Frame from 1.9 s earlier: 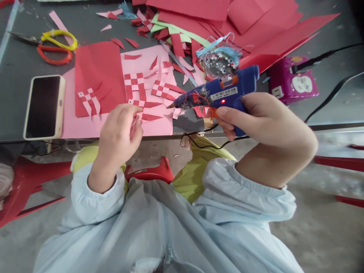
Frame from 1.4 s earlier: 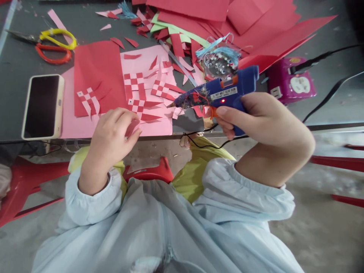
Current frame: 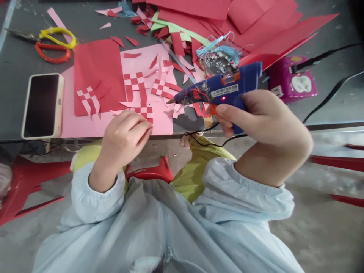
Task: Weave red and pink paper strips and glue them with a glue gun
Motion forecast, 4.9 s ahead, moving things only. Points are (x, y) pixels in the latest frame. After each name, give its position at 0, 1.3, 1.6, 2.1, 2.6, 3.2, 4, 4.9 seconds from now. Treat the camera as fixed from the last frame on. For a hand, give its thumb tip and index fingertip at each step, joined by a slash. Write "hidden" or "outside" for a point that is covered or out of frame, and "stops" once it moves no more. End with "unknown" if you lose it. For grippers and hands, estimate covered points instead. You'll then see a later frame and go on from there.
blue hot glue gun: (223, 91) (219, 97) (221, 97) (208, 102) (199, 102) (197, 103) (202, 103) (195, 101)
red and pink woven paper fish: (143, 112) (149, 112) stops
left hand: (149, 128)/(151, 131) (156, 108)/(155, 113) (160, 113)/(158, 115) (156, 108)/(154, 111) (155, 107)/(152, 110) (154, 106)/(151, 110) stops
right hand: (210, 111)/(222, 122) (206, 118)/(224, 126) (208, 117)/(223, 126) (201, 121)/(220, 127) (193, 118)/(215, 124) (192, 120)/(215, 127) (195, 120)/(214, 128) (190, 117)/(210, 123)

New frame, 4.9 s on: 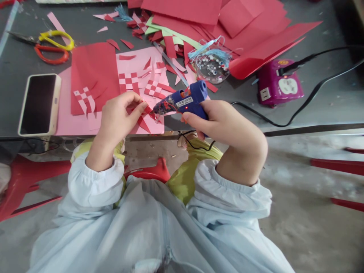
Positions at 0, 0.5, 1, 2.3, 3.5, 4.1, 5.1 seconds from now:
blue hot glue gun: (184, 102) (188, 102) (192, 103) (191, 102) (217, 90) (212, 91) (208, 93)
left hand: (145, 105)/(143, 108) (144, 105)/(142, 108) (144, 106)/(143, 108) (144, 106)/(143, 108) (145, 118)/(151, 122) (146, 120)/(151, 124) (146, 122)/(153, 120)
right hand: (180, 117)/(198, 124) (182, 118)/(199, 125) (188, 120)/(205, 127) (186, 120)/(204, 125) (204, 111)/(215, 121) (200, 111)/(211, 122) (198, 112)/(208, 121)

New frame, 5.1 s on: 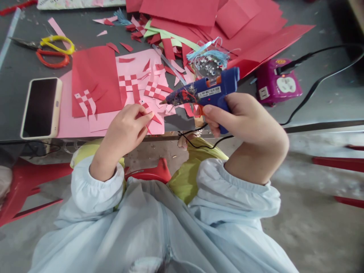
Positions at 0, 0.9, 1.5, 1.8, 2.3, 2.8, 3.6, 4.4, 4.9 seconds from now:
blue hot glue gun: (208, 93) (205, 94) (204, 95) (204, 95) (201, 95) (201, 95) (198, 95) (196, 96) (194, 97)
left hand: (146, 122)/(153, 121) (146, 128)/(155, 123) (145, 124)/(153, 118) (144, 126)/(152, 122) (143, 126)/(154, 115) (145, 127)/(152, 122) (144, 126)/(153, 119) (145, 130)/(154, 125) (144, 130)/(153, 117)
right hand: (198, 112)/(208, 120) (196, 112)/(206, 120) (195, 113)/(209, 121) (195, 113)/(210, 122) (193, 114)/(208, 121) (193, 114)/(209, 122) (192, 114)/(208, 122) (190, 114)/(205, 120) (187, 115)/(200, 120)

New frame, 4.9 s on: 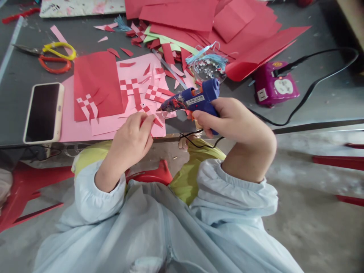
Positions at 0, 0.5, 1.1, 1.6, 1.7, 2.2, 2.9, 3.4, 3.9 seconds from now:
blue hot glue gun: (195, 99) (196, 99) (201, 89) (219, 64) (226, 58) (227, 54) (222, 56) (207, 60) (205, 62)
red and pink woven paper fish: (147, 113) (147, 114) (144, 111) (142, 114) (142, 114) (143, 111) (147, 132) (108, 111) (83, 99)
left hand: (146, 133)/(155, 119) (148, 130)/(154, 122) (142, 130)/(153, 119) (127, 112)/(132, 103) (132, 114)/(135, 103) (137, 119)/(139, 99) (143, 133)/(144, 117) (111, 121)/(105, 104) (89, 107)/(74, 95)
right hand: (188, 117)/(201, 122) (190, 117)/(205, 122) (188, 106)/(205, 118) (198, 79)/(204, 97) (202, 73)/(207, 93) (208, 65)/(200, 86) (200, 74)/(203, 90) (190, 77)/(193, 90) (187, 79)/(191, 91)

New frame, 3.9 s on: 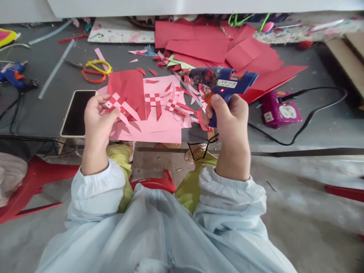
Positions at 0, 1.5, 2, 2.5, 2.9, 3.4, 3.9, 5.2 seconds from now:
blue hot glue gun: (224, 84) (231, 82) (263, 96) (251, 116) (242, 111) (227, 114) (224, 115) (227, 115)
red and pink woven paper fish: (116, 103) (116, 108) (124, 112) (128, 112) (118, 105) stops
left hand: (119, 110)/(110, 99) (118, 115)/(116, 105) (127, 114)/(129, 109) (132, 115)/(135, 110) (153, 119)/(157, 118) (180, 118)/(179, 119) (181, 126)/(179, 120) (185, 122)/(184, 119)
right hand: (207, 95)/(209, 106) (217, 94)/(222, 107) (266, 117)/(259, 129) (249, 131)/(260, 109) (241, 125)/(247, 107) (230, 123)/(232, 113) (224, 126)/(228, 114) (207, 119)/(199, 114)

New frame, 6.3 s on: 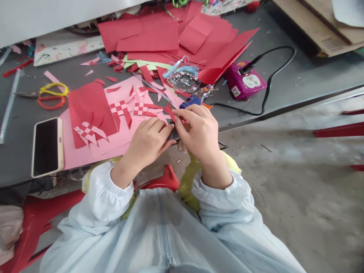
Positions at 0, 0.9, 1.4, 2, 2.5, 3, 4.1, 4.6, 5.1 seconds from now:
red and pink woven paper fish: (86, 129) (86, 129) (86, 129) (94, 134) (90, 130) (95, 136) (91, 126) (106, 136) (105, 148)
red and pink woven paper fish: hidden hidden hidden hidden hidden (101, 145) (96, 134) (100, 138) (104, 142)
small pink paper strip: hidden (165, 118) (147, 128) (108, 121) (107, 119) (112, 122) (137, 159) (147, 123) (139, 132)
left hand: (175, 140)/(172, 128) (159, 125)/(162, 122) (142, 130)/(147, 126) (92, 139)/(88, 127) (93, 137)/(86, 120) (102, 143)/(97, 121) (97, 134)/(89, 116) (104, 140)/(112, 141) (105, 156)/(100, 144)
right hand: (177, 117)/(170, 114) (175, 117)/(168, 116) (147, 132)/(145, 129) (109, 124)/(112, 128) (109, 119)/(113, 124) (98, 132)/(118, 127) (128, 169)/(149, 160) (136, 133)/(145, 133) (134, 138)/(137, 138)

